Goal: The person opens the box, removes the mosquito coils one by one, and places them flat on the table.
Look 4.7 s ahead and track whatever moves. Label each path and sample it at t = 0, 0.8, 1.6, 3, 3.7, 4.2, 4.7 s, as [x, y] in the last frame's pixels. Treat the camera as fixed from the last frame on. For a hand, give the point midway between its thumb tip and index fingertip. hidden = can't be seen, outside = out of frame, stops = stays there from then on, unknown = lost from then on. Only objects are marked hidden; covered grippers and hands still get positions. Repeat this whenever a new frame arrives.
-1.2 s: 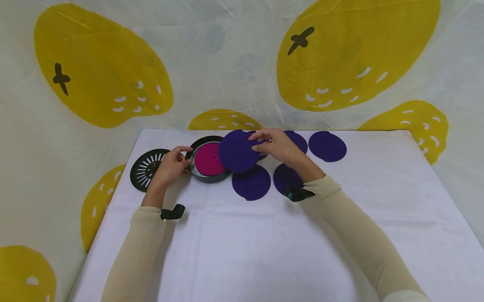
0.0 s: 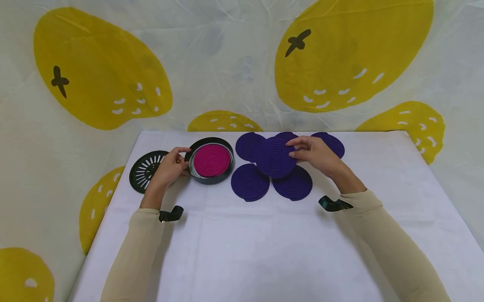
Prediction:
purple mosquito coil: [275, 158] [296, 161] [315, 168] [339, 178] [337, 183] stops
right hand: [294, 150] [315, 153] [336, 160] [359, 168] [354, 173] [355, 172] [353, 162]

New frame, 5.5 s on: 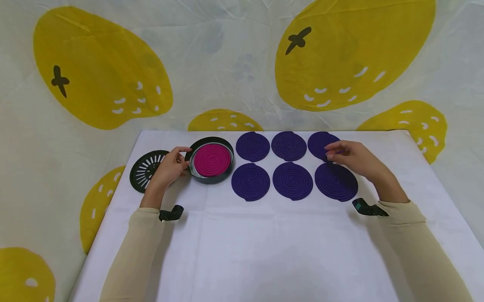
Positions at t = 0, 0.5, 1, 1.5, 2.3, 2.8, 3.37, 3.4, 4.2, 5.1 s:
right hand: [334, 154] [317, 150] [302, 149] [285, 149] [255, 149] [238, 148] [223, 149] [223, 149] [212, 151] [209, 154]

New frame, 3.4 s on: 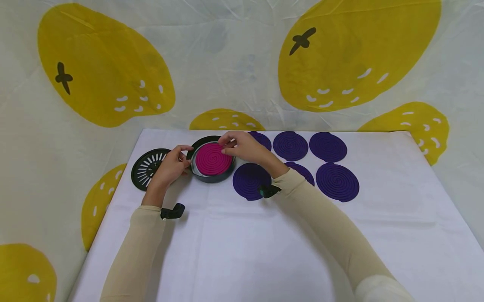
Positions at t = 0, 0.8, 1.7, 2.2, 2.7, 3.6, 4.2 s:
right hand: [225, 148] [214, 150] [211, 153] [214, 151] [217, 147] stops

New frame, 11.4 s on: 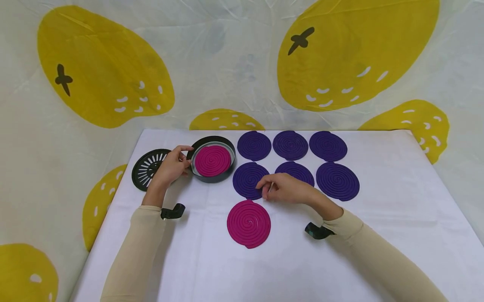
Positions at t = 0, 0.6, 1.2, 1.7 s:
right hand: [267, 193] [259, 173] [243, 159] [229, 152]

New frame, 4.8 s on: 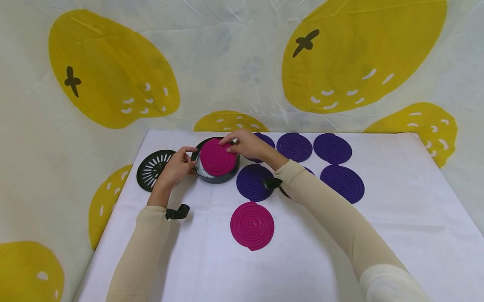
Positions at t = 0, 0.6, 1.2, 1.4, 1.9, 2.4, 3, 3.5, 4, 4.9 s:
pink mosquito coil: [219, 157] [223, 151] [238, 155] [244, 157] [259, 165] [272, 176] [286, 189] [293, 202] [297, 212] [300, 226]
right hand: [227, 148] [237, 143] [254, 147] [259, 148] [274, 156] [288, 166] [302, 181] [309, 192] [311, 201] [316, 212]

